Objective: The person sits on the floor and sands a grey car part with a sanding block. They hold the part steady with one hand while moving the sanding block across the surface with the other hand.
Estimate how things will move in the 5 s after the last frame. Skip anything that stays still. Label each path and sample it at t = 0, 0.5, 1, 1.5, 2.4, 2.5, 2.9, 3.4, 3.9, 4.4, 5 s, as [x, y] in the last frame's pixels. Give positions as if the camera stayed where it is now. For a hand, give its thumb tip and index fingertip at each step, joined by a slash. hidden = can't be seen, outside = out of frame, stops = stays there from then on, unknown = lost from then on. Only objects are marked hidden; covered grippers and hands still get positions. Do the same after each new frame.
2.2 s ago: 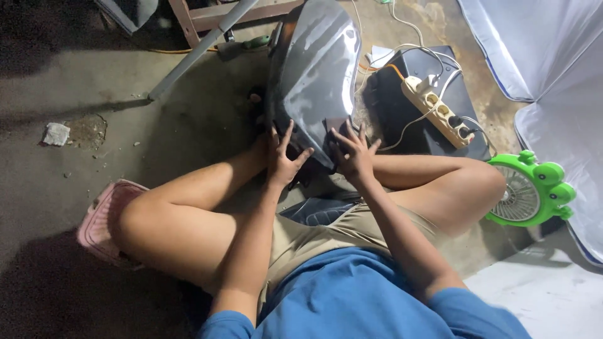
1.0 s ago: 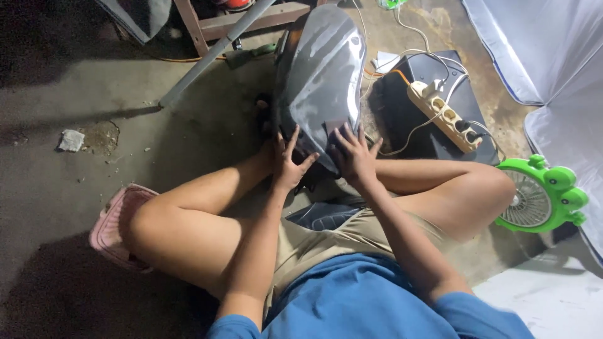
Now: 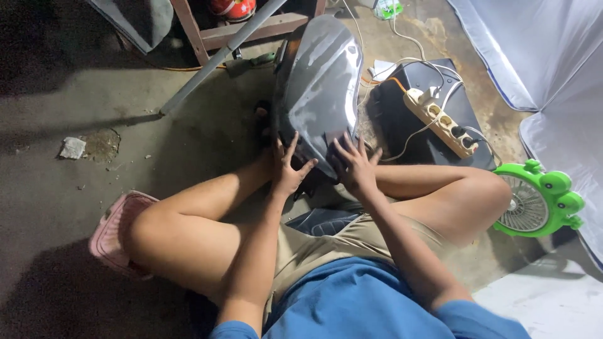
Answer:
dark brown sanding block: [338, 142] [337, 148] [337, 148] [338, 144] [335, 118] [333, 140] [336, 105] [337, 129] [334, 134] [339, 148] [334, 140]
right hand: [333, 159]/[333, 139] [333, 163]/[333, 144] [333, 163]/[332, 144] [335, 161]/[334, 141] [334, 140]/[331, 121] [335, 161]/[331, 139] [333, 122]/[333, 105] [334, 152]/[334, 133] [330, 157]/[331, 137] [334, 167]/[334, 148] [332, 164]/[331, 143]

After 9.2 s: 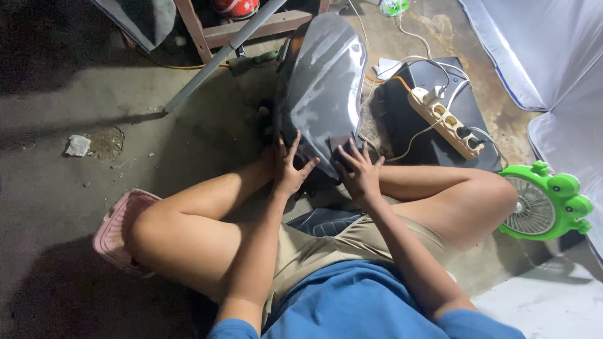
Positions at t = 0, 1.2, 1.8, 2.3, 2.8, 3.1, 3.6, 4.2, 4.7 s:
dark brown sanding block: [341, 146] [338, 138] [335, 132] [336, 133] [337, 134] [336, 137] [338, 138] [333, 132] [333, 131]
right hand: [335, 164]/[337, 145] [331, 158]/[333, 139] [329, 152]/[331, 134] [331, 153]/[331, 134] [331, 154]/[332, 136] [332, 155]/[333, 137] [332, 158]/[333, 139] [329, 150]/[331, 132] [328, 151]/[329, 133]

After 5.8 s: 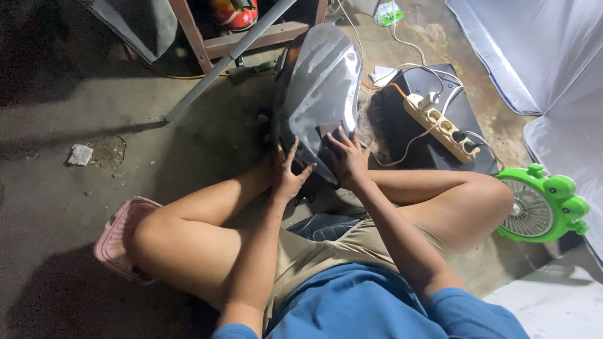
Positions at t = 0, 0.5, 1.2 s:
dark brown sanding block: [331, 135] [332, 139] [345, 155]
right hand: [326, 152]/[327, 135] [327, 157]/[328, 138] [337, 173]/[338, 154]

